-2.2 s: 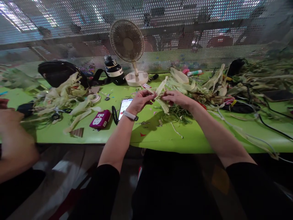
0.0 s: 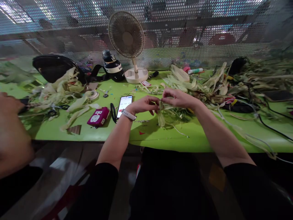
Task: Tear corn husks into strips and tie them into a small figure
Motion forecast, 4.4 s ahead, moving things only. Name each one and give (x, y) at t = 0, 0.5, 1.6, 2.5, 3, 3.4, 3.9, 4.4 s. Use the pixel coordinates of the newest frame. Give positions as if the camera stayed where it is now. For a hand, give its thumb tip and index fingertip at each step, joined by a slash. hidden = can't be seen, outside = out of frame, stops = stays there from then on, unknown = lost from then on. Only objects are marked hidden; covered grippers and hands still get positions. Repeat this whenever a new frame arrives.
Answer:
pale green corn husk figure: (161, 109) (159, 101) (160, 98) (157, 96) (157, 98) (159, 97) (164, 99) (164, 100)
left hand: (161, 111)/(161, 109) (160, 100)/(159, 96) (155, 92)/(155, 93) (151, 95)/(150, 95) (152, 97)/(150, 97) (154, 97)/(155, 96) (159, 99)/(165, 101) (158, 103)/(164, 101)
right hand: (160, 101)/(163, 101) (160, 94)/(164, 94) (159, 93)/(162, 94) (166, 99)/(167, 92) (166, 93)/(170, 93) (168, 92)/(173, 91) (167, 92)/(172, 92) (166, 92)/(169, 92)

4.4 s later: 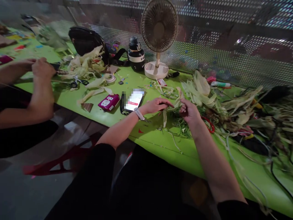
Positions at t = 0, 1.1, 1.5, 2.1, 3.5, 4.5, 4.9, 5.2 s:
pale green corn husk figure: (174, 107) (175, 101) (171, 100) (170, 100) (172, 103) stops
left hand: (167, 108)/(173, 108) (166, 107)/(174, 104) (164, 100)/(171, 98) (166, 101)/(172, 97) (170, 102)/(173, 103) (172, 103)/(175, 102) (172, 105)/(172, 104) (172, 103)/(170, 103)
right hand: (178, 100)/(182, 101) (181, 99)/(184, 97) (181, 102)/(182, 101) (187, 97)/(187, 96) (170, 102)/(173, 104) (172, 103)/(176, 98) (173, 105)/(173, 98) (170, 107)/(171, 100)

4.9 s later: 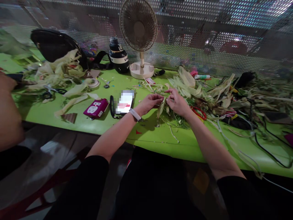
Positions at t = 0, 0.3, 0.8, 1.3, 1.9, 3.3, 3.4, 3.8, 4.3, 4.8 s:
left hand: (164, 100)/(164, 100) (164, 99)/(162, 99) (164, 98)/(162, 98) (162, 99)/(164, 99) (162, 97)/(163, 98) (160, 97)/(160, 100) (160, 96)/(159, 101) (160, 98)/(161, 100) (159, 98)/(159, 98) (164, 93)/(163, 99)
right hand: (165, 100)/(164, 94) (163, 103)/(163, 96) (162, 103)/(164, 97) (162, 103)/(165, 97) (164, 102)/(166, 98) (163, 102)/(163, 98) (163, 102)/(162, 98) (162, 103)/(160, 94) (165, 108)/(164, 106) (166, 103)/(167, 101)

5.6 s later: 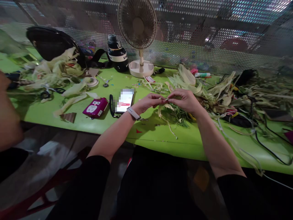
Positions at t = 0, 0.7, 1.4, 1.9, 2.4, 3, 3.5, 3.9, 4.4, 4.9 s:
pale green corn husk figure: (166, 104) (167, 110) (162, 91) (162, 98) (162, 99) (166, 101) (165, 98) (162, 99) (163, 101) (164, 102)
left hand: (166, 102)/(165, 103) (171, 104)/(169, 112) (162, 88)/(154, 92) (162, 87)/(164, 94) (164, 91)/(163, 96) (165, 101)/(165, 98) (165, 95)/(163, 97) (167, 96)/(161, 97) (168, 95)/(163, 100) (169, 99)/(164, 104)
right hand: (167, 101)/(166, 101) (167, 97)/(163, 96) (166, 95)/(169, 100) (167, 98)/(165, 96) (165, 100)/(167, 101) (166, 96)/(171, 101) (164, 95)/(171, 101) (164, 97)/(166, 94) (166, 94)/(169, 92) (169, 92)/(167, 101)

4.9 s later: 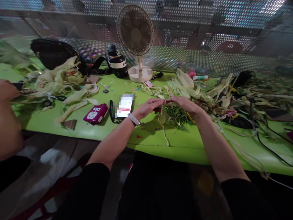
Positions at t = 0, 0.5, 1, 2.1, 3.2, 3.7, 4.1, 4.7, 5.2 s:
pale green corn husk figure: (164, 106) (167, 97) (163, 100) (165, 105) (166, 102) stops
left hand: (168, 102)/(163, 108) (171, 107)/(167, 104) (173, 114)/(165, 119) (167, 103)/(163, 102) (167, 100)/(165, 103) (168, 100)/(166, 102) (166, 101)/(164, 98) (165, 101)/(162, 95) (163, 97)/(161, 92)
right hand: (168, 96)/(166, 105) (164, 97)/(166, 98) (161, 102)/(162, 103) (169, 105)/(168, 105) (172, 94)/(172, 96) (173, 100)/(170, 99) (169, 102)/(167, 101) (164, 104)/(168, 101) (167, 103)/(171, 100)

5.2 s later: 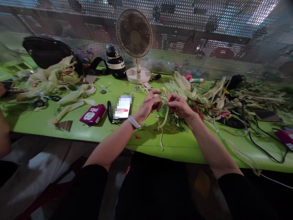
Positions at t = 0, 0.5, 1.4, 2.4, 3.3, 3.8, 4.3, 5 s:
pale green corn husk figure: (165, 101) (166, 99) (164, 99) (161, 101) (160, 103) (164, 106) (164, 107) (165, 112)
left hand: (162, 98)/(160, 94) (166, 104)/(163, 108) (164, 105)/(162, 106) (163, 97)/(157, 104) (164, 98)/(159, 104) (166, 103)/(167, 106) (162, 103)/(165, 106) (170, 113)/(165, 116)
right hand: (166, 104)/(169, 101) (167, 99)/(169, 96) (166, 100)/(162, 96) (164, 101)/(158, 99) (168, 104)/(166, 102) (165, 103)/(168, 100) (167, 97)/(168, 97) (162, 101)/(161, 98)

